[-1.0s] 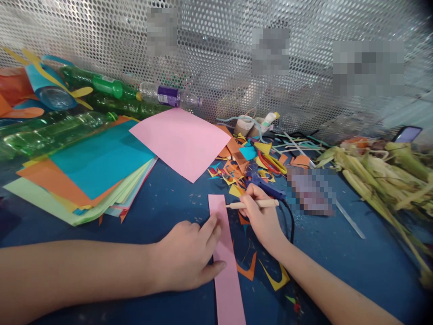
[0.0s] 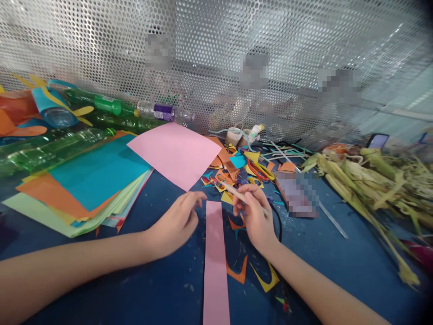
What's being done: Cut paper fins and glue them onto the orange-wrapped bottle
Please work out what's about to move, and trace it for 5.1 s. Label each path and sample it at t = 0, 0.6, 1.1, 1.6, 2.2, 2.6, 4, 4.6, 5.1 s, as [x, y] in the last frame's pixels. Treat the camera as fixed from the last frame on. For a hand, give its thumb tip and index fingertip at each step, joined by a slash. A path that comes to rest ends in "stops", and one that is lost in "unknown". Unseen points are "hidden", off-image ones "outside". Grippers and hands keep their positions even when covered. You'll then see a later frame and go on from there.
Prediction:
pink paper strip: [216, 266] [216, 266] [216, 266] [216, 266] [216, 266] [216, 266] [215, 259] [209, 236] [183, 218]
beige pen: [238, 194] [227, 212] [224, 212] [237, 197] [269, 178] hidden [275, 195] hidden hidden
large pink paper sheet: [175, 153] [175, 153] [175, 153] [175, 153] [156, 159] [129, 168] [63, 191] stops
red and yellow scissors: [257, 169] [257, 169] [257, 169] [257, 169] [257, 169] [257, 169] [261, 165] [249, 178] [226, 200]
left hand: [196, 213]/[208, 201] [197, 214]/[208, 196] [197, 215]/[209, 203] [200, 209]/[210, 192] [181, 189]/[186, 182] [180, 186]/[175, 172] [214, 228]/[213, 200] [207, 193]/[206, 179] [201, 171]/[203, 175]
right hand: [244, 194]/[243, 197] [223, 204]/[230, 213] [221, 201]/[228, 212] [250, 186]/[244, 192] [260, 185]/[263, 192] [277, 192]/[267, 183] [259, 160]/[259, 158] [252, 169]/[234, 187] [221, 195]/[216, 212]

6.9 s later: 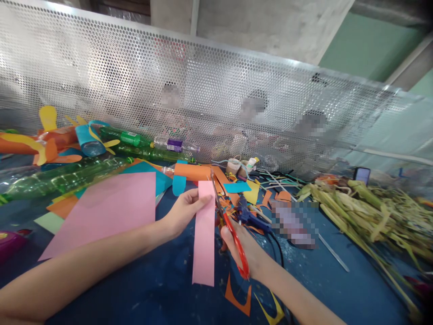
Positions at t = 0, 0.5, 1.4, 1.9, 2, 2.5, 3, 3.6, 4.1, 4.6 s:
pink paper strip: [204, 233] [205, 235] [205, 237] [204, 237] [205, 237] [207, 239] [209, 240] stops

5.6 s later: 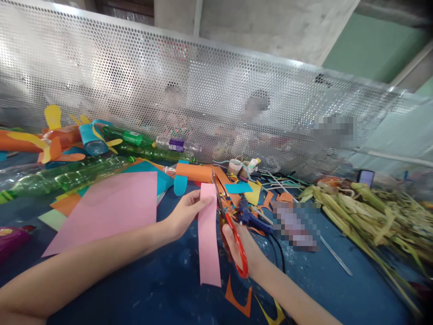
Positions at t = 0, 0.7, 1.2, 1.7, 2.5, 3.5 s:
pink paper strip: [208, 235] [204, 235] [192, 225] [188, 219] [195, 204] [184, 198]
red and yellow scissors: [228, 221] [229, 221] [230, 219] [230, 219] [233, 220] [225, 233]
left hand: [213, 198]/[217, 196] [213, 197]/[216, 196] [211, 193]/[212, 197] [210, 191]/[207, 198] [225, 219]/[226, 221] [206, 198]/[211, 207]
right hand: [221, 225]/[221, 236] [220, 225]/[225, 238] [222, 223]/[228, 239] [223, 221]/[230, 236] [228, 222]/[226, 235] [222, 240]/[213, 243]

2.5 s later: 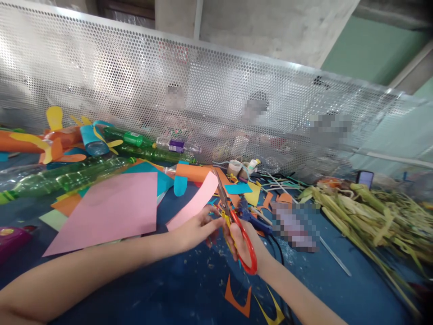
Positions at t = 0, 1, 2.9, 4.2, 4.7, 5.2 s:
pink paper strip: [195, 204] [184, 198] [187, 203] [185, 188] [189, 185] [191, 180]
red and yellow scissors: [233, 220] [225, 233] hidden [226, 225] stops
left hand: [224, 219]/[225, 221] [206, 199]/[211, 207] [209, 204]/[216, 211] [202, 192]/[206, 202] [201, 189]/[204, 194] [200, 185]/[201, 185]
right hand: [228, 222]/[225, 235] [221, 240]/[213, 243] unknown

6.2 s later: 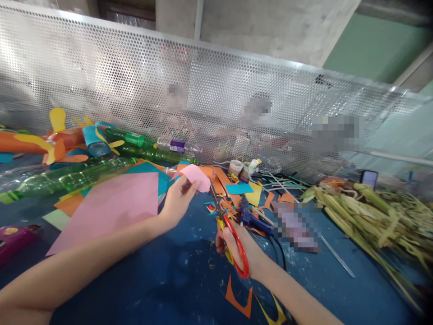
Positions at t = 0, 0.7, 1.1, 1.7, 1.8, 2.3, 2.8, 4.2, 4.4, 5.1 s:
pink paper strip: [195, 175] [198, 178] [198, 177] [201, 180] [200, 180] [201, 181] [202, 181] [193, 164] [193, 166] [211, 203]
red and yellow scissors: [227, 224] [228, 223] [227, 223] [228, 222] [228, 222] [229, 224] [229, 224] hidden [228, 222] [238, 209]
left hand: [199, 183]/[200, 181] [203, 187]/[203, 187] [204, 187]/[204, 185] [206, 190]/[206, 189] [206, 190]/[206, 189] [206, 191]/[205, 191] [205, 190]/[206, 183] [203, 186]/[205, 180] [203, 187]/[205, 181] [215, 215]/[218, 201]

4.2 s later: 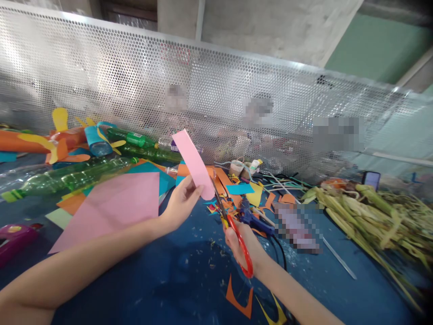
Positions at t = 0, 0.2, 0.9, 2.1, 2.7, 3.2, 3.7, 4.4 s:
pink paper strip: [194, 164] [194, 166] [212, 203] [207, 227] [206, 219] [210, 221] [195, 220] [196, 226]
red and yellow scissors: hidden [229, 222] [239, 210] [230, 221] [228, 221] [227, 222] stops
left hand: [203, 186]/[206, 180] [204, 187]/[206, 181] [216, 215]/[219, 201] [211, 197]/[213, 200] [211, 198]/[212, 203] [213, 199]/[215, 196] [210, 194]/[207, 198] [213, 198]/[212, 198]

